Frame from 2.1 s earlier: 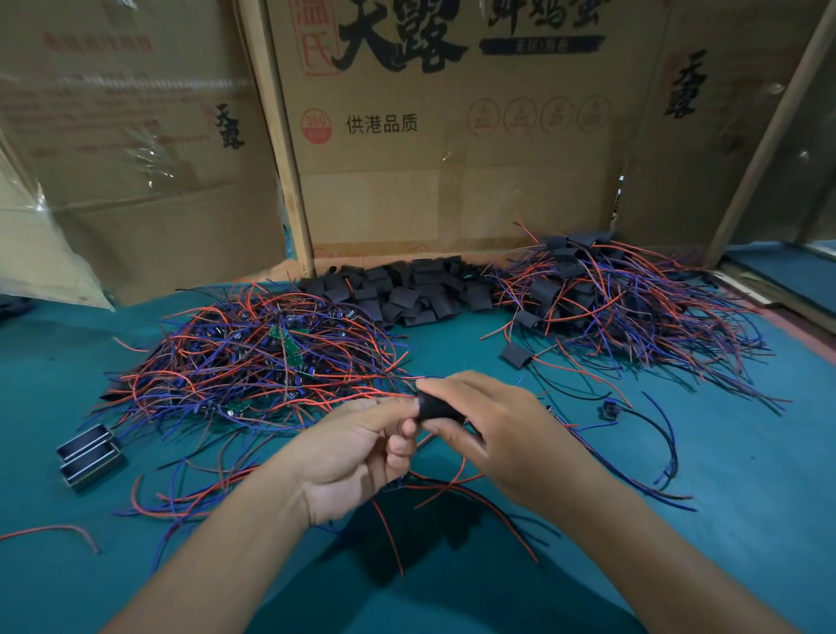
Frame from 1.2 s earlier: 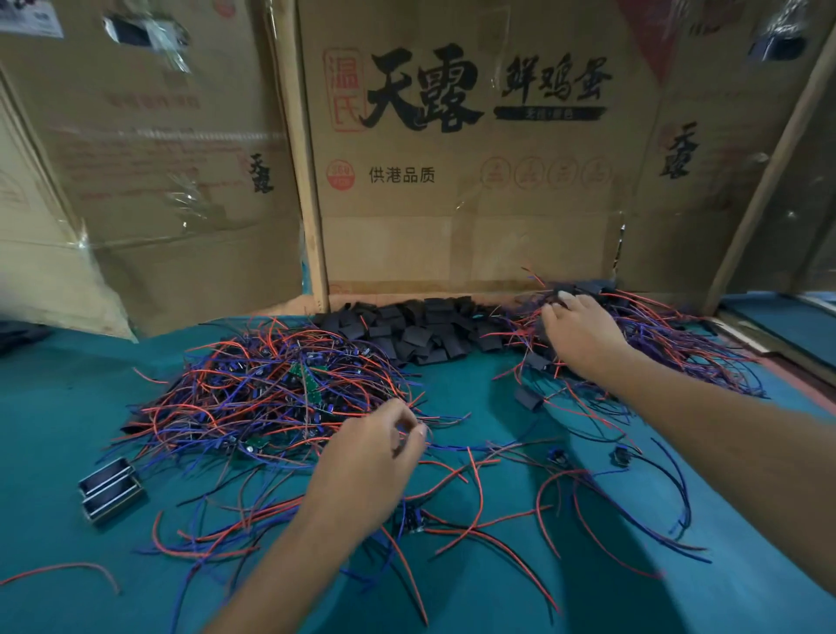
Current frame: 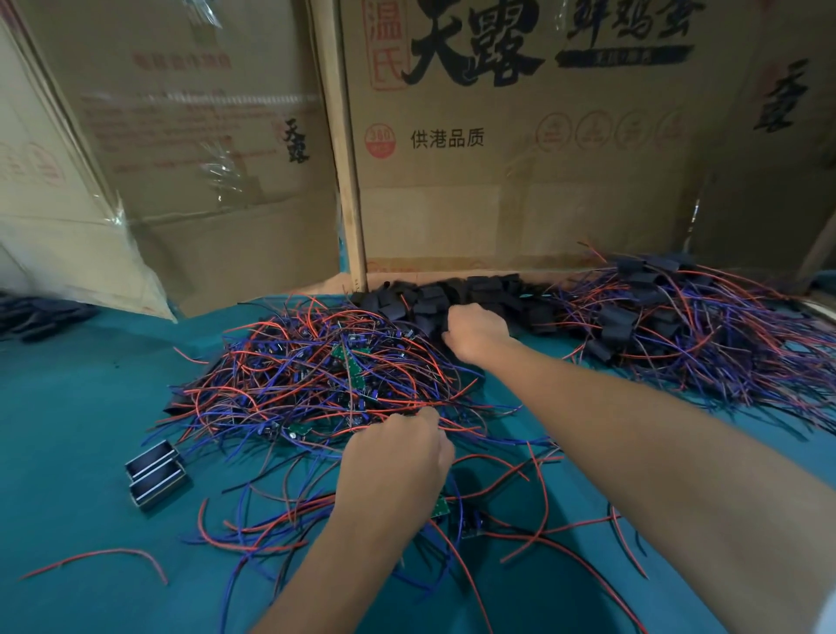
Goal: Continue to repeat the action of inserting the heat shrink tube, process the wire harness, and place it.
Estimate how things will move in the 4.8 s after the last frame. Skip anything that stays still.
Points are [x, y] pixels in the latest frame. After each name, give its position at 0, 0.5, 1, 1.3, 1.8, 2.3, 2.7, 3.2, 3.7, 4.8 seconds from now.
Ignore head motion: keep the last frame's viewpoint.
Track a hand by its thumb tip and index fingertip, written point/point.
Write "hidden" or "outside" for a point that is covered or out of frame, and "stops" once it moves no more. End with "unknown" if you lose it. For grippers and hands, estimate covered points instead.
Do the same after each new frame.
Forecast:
black heat shrink tube: hidden hidden [477, 396] [486, 434] [503, 431] [514, 416] [503, 416] [538, 399] [528, 401] [461, 473]
small circuit board with red, black and blue wires: hidden hidden hidden hidden hidden hidden hidden [366, 253] [373, 347] [339, 337]
left hand: [438, 422]/[421, 443] [438, 420]/[420, 443] [489, 429]/[449, 379] [502, 445]/[469, 431] [508, 453]/[502, 407] [434, 363]/[432, 339] [354, 345]/[364, 330] [387, 253]/[372, 243] [358, 341]/[373, 330] [320, 329]/[340, 313]
right hand: [450, 333]/[459, 330] [470, 320]/[454, 297] [490, 407]/[491, 404] [496, 445]/[496, 448] [505, 419]/[489, 422] [512, 416]/[486, 403] [500, 424]/[484, 415] [526, 399]/[532, 386] [507, 409]/[519, 394] [465, 464]/[423, 468]

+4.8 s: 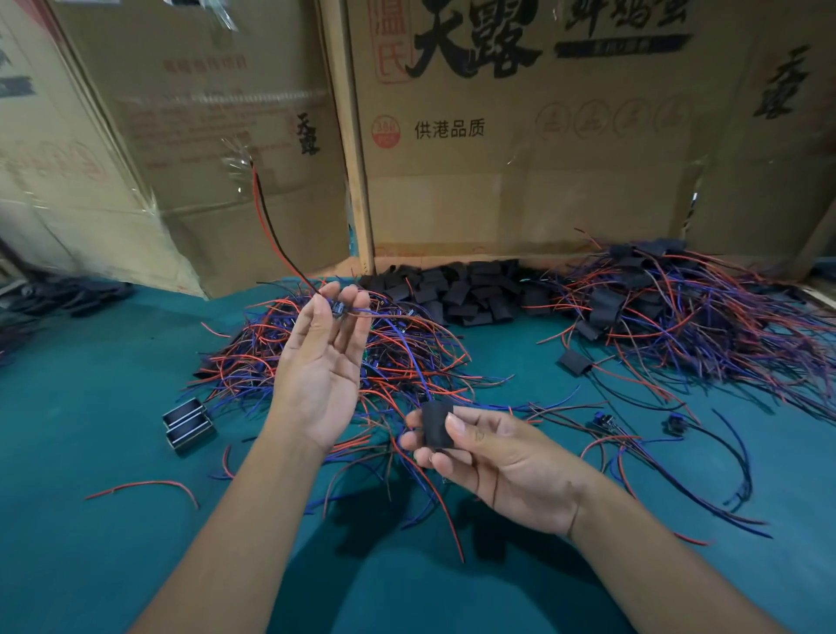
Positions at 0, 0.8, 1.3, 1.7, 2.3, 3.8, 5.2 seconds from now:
black heat shrink tube: [438, 424] [449, 409] [453, 402] [451, 400] [488, 373] [479, 396] [583, 251]
small circuit board with red, black and blue wires: [338, 309] [333, 311] [351, 315] [406, 333] [466, 365] [466, 390] [577, 249]
left hand: [322, 300]/[340, 288] [316, 299]/[340, 291] [335, 301]/[356, 292] [393, 323]/[409, 315] [467, 366]/[469, 359] [469, 394]/[458, 408] [448, 373]/[447, 378]
right hand: [440, 415]/[406, 419] [455, 402]/[415, 400] [465, 391]/[417, 393] [448, 397]/[431, 391] [469, 387]/[477, 355] [470, 405]/[466, 376] [576, 258]/[586, 245]

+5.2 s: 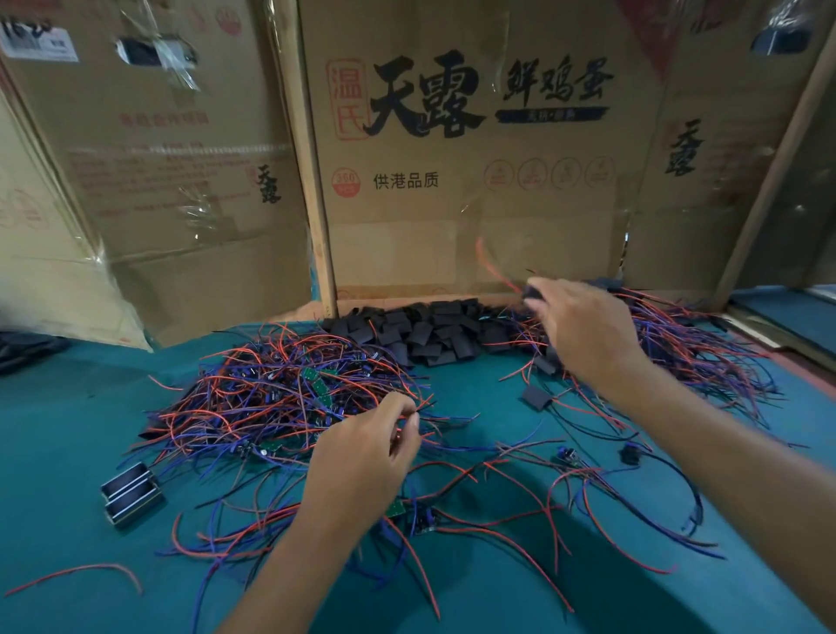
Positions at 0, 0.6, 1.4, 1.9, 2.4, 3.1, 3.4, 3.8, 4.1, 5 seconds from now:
black heat shrink tube: hidden hidden hidden [437, 393] [465, 447] [461, 438] [456, 442] [456, 437] [458, 435] [470, 426]
small circuit board with red, black and blue wires: hidden hidden hidden hidden hidden hidden hidden [316, 347] [258, 280] [290, 369]
left hand: [416, 418]/[414, 424] [398, 415]/[395, 426] [399, 413]/[389, 431] [444, 439]/[414, 371] [460, 492]/[457, 412] [308, 369]/[304, 361] [323, 365]/[302, 363] [322, 347]/[309, 341] [264, 274]/[270, 282] [266, 360]/[308, 354]
right hand: [529, 301]/[536, 289] [512, 345]/[530, 336] [422, 355]/[427, 338] [448, 384]/[450, 402] [464, 443]/[437, 442] [461, 436]/[442, 431] [456, 440]/[437, 438] [456, 433]/[434, 432] [458, 428]/[437, 430] [453, 437]/[462, 413]

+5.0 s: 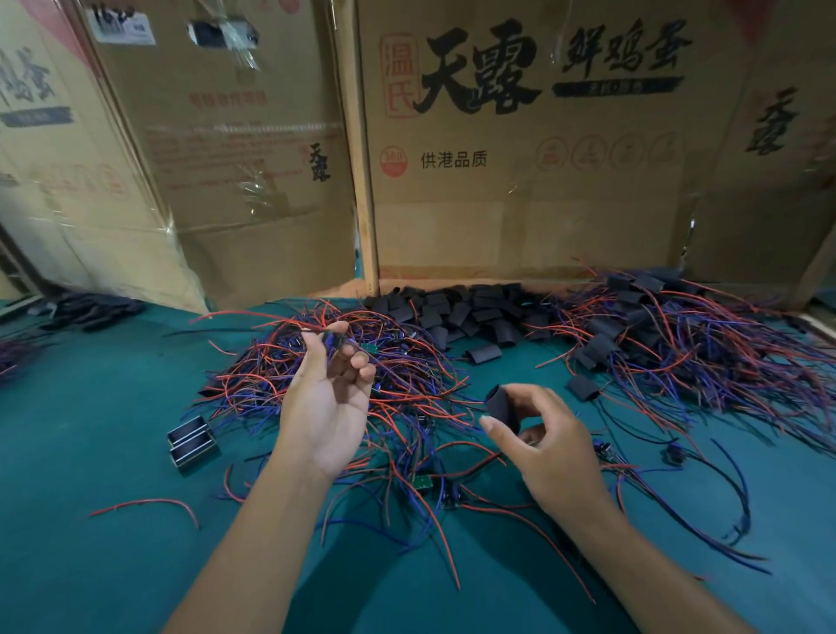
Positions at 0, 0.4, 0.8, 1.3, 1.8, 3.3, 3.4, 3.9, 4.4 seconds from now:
black heat shrink tube: [502, 409] [483, 425] [445, 453] [445, 457] [446, 458] [450, 464] [450, 464] [457, 460] [497, 406]
small circuit board with red, black and blue wires: [332, 341] [329, 343] [323, 346] [330, 350] [329, 348] [328, 348] [327, 348] [359, 347] [473, 397]
left hand: [310, 331]/[349, 328] [302, 328]/[336, 339] [302, 330]/[334, 334] [302, 331]/[334, 347] [300, 326]/[332, 343] [300, 326]/[330, 343] [301, 326]/[329, 346] [332, 325]/[350, 351] [457, 388]/[457, 392]
right hand: [484, 418]/[495, 396] [468, 441]/[474, 412] [443, 478]/[434, 443] [446, 481]/[431, 443] [455, 471]/[432, 443] [456, 463]/[428, 448] [456, 465]/[428, 448] [459, 456]/[435, 446] [482, 419]/[488, 382]

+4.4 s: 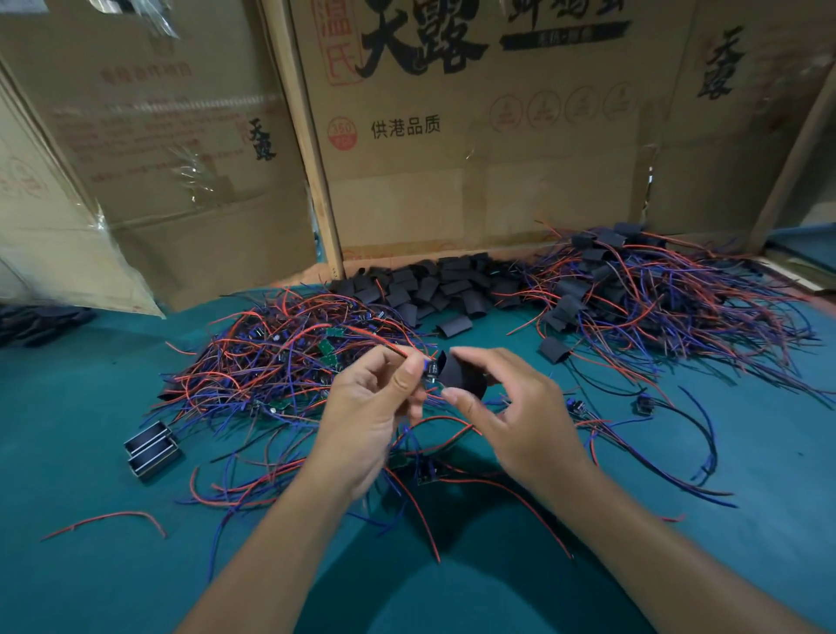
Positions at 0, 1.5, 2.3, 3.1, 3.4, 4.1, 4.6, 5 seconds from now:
black heat shrink tube: [461, 374] [447, 395] [464, 382] [574, 333] [603, 321] stops
small circuit board with red, black and blue wires: [432, 367] [420, 394] [452, 381] [563, 336] [600, 321] stops
black heat shrink tube: hidden hidden hidden hidden hidden [404, 282] [434, 375] [448, 371]
left hand: [419, 361]/[421, 365] [430, 403]/[413, 389] [429, 383]/[425, 380] [397, 367]/[395, 376] [395, 379]/[386, 385] [393, 375]/[390, 384] [448, 397]/[431, 367] [455, 394]/[441, 346]
right hand: [449, 390]/[453, 352] [438, 414]/[436, 375] [463, 391]/[457, 374] [581, 301]/[595, 307] [427, 300]/[436, 312] [402, 286]/[414, 286] [430, 387]/[439, 365] [447, 384]/[451, 378]

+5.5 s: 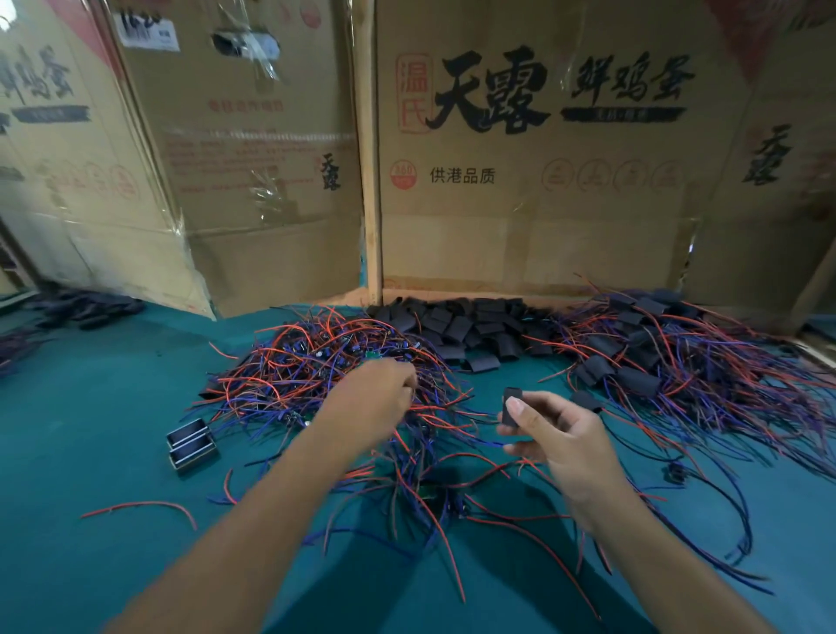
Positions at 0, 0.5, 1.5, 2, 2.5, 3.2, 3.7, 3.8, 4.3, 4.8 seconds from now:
black heat shrink tube: [512, 407] [515, 407] [504, 417] [487, 424] [483, 427] [515, 405] stops
small circuit board with red, black and blue wires: hidden hidden [344, 324] [345, 328] [406, 349] [501, 393] [499, 393] [501, 399] [497, 403] [487, 395]
left hand: [410, 379]/[412, 382] [407, 355]/[402, 346] [363, 335]/[341, 311] [361, 339]/[340, 318] [417, 360]/[402, 332] [481, 394]/[506, 377] [469, 386]/[508, 385] [471, 388]/[507, 389] [471, 393]/[504, 394] [469, 389]/[493, 375]
right hand: [512, 406]/[504, 403] [513, 401]/[508, 404] [495, 436]/[493, 412] [476, 442]/[475, 413] [475, 444]/[481, 413] [499, 417]/[506, 390] stops

